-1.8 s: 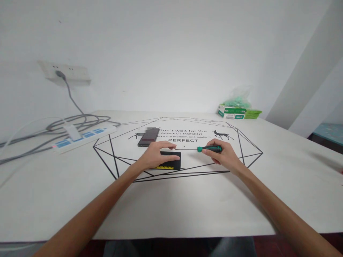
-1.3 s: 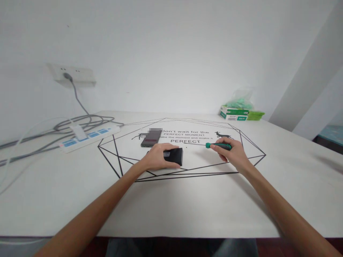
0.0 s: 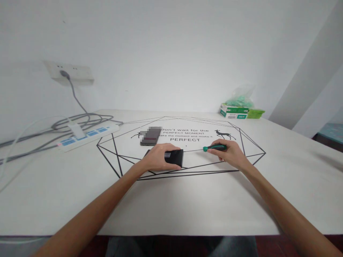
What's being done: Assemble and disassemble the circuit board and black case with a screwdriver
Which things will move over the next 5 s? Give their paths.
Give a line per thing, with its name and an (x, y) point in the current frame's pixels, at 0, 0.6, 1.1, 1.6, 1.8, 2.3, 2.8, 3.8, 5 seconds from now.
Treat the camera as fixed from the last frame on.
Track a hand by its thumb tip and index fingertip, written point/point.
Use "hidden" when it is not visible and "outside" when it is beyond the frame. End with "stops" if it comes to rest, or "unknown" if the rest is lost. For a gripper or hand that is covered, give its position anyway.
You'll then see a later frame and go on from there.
right hand: (208, 150)/(212, 150) (208, 151)/(216, 159) (208, 154)/(213, 156) (206, 157)/(210, 153) (207, 152)/(214, 158) (208, 152)/(215, 160) (208, 152)/(212, 157) (207, 153)/(215, 159) (208, 152)/(215, 158)

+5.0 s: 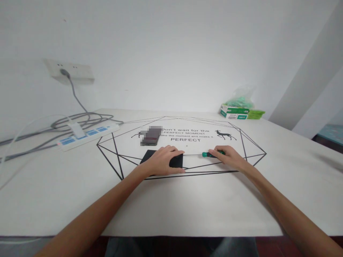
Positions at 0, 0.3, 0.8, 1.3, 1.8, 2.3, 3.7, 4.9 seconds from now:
black metal case: (165, 160) (165, 160) (165, 160) (164, 159) (164, 158) (165, 159) (164, 160) (167, 152)
green and black screwdriver: (208, 154) (208, 156) (208, 154) (210, 148) (207, 147) (204, 150) (205, 150) (212, 150)
left hand: (186, 172)/(184, 154) (186, 172)/(184, 154) (185, 173)/(184, 154) (185, 169)/(183, 152) (185, 161)/(183, 151) (180, 149)/(179, 151) (179, 153)/(178, 158) (182, 162)/(181, 144)
right hand: (209, 152)/(216, 159) (207, 157)/(212, 158) (207, 156)/(211, 154) (209, 145)/(213, 154) (207, 144)/(211, 152) (205, 146)/(206, 154) (205, 153)/(206, 149) (211, 151)/(213, 153)

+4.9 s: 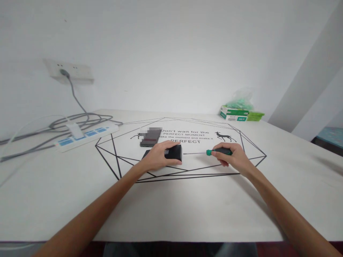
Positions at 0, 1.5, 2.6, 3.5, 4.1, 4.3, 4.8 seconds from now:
green and black screwdriver: (213, 152) (208, 161) stops
left hand: (181, 164)/(181, 145) (182, 169)/(181, 151) stops
right hand: (212, 153)/(213, 155) (208, 163)/(212, 163) (209, 165)/(213, 163) (209, 162)/(215, 164) stops

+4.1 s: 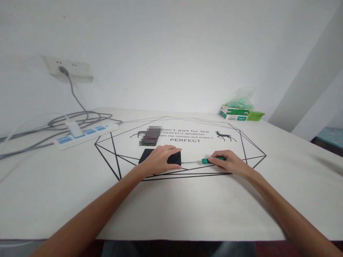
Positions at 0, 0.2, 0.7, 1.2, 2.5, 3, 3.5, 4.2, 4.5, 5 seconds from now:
right hand: (209, 159)/(213, 165) (208, 160)/(212, 163) (208, 159)/(213, 163) (207, 162)/(212, 163) (207, 158)/(216, 166) (205, 161)/(219, 171) (206, 157)/(214, 167) (203, 161)/(211, 170) (203, 160)/(211, 169) (205, 160)/(208, 166)

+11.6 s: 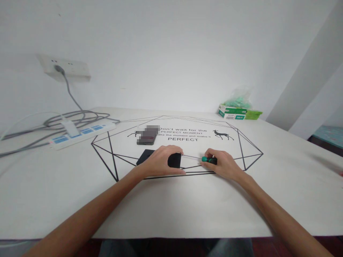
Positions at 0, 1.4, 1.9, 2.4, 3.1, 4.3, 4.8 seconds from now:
green and black screwdriver: (206, 159) (210, 159) (208, 170) (207, 167) stops
left hand: (185, 174)/(184, 155) (177, 174)/(180, 154) (177, 173)/(180, 155) (177, 173)/(180, 155) (178, 171)/(179, 153) (178, 170)/(181, 154) (178, 169)/(181, 153)
right hand: (203, 162)/(209, 162) (206, 161)/(212, 166) (204, 174)/(209, 178) (203, 172)/(215, 177) (202, 169)/(207, 170) (202, 171)/(211, 168) (202, 172)/(212, 170)

